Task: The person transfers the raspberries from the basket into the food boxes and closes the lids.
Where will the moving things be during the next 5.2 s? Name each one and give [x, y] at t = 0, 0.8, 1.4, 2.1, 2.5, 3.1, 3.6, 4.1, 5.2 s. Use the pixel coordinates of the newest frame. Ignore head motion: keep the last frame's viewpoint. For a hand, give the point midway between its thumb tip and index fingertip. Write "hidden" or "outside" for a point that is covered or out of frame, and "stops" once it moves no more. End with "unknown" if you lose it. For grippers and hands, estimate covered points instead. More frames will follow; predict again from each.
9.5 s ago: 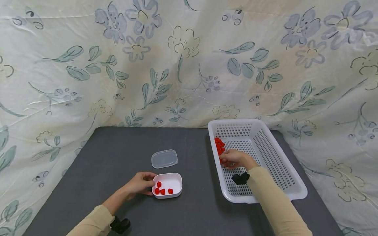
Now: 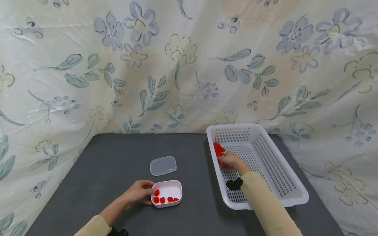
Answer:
red raspberry: hidden [220, 163] [225, 151] [208, 146] [194, 149] [176, 162] [167, 174] [161, 183] [173, 184]
right hand: [221, 161] [220, 162] [223, 149] [207, 144] [193, 150] [176, 165] [166, 178] [161, 187] [173, 163]

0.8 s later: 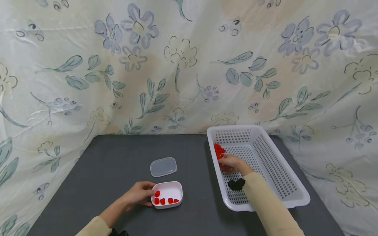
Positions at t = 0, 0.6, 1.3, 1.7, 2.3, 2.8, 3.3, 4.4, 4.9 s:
red raspberry: [221, 165] [225, 152] [208, 148] [194, 151] [177, 164] [167, 176] [162, 185] [173, 187] [173, 187]
right hand: [220, 163] [224, 150] [208, 146] [194, 152] [176, 167] [166, 180] [161, 189] [173, 165] [202, 138]

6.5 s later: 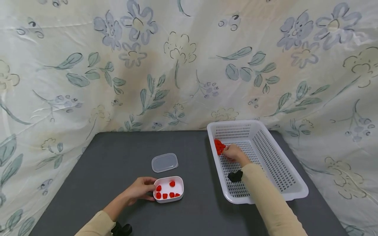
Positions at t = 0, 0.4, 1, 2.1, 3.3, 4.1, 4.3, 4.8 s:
red raspberry: hidden hidden [219, 155] [222, 152] [210, 143] [188, 156] [182, 161] [169, 173]
right hand: [228, 154] [226, 155] [221, 155] [222, 150] [211, 143] [188, 155] [182, 160] [169, 174]

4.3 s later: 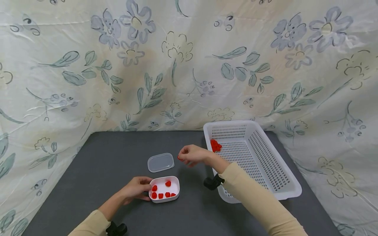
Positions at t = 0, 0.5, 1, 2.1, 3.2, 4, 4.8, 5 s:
red raspberry: [180, 159] [167, 171] [162, 181] [166, 189] stops
right hand: [180, 159] [167, 173] [162, 182] [171, 158] [222, 138] [222, 147] [220, 153] [220, 154]

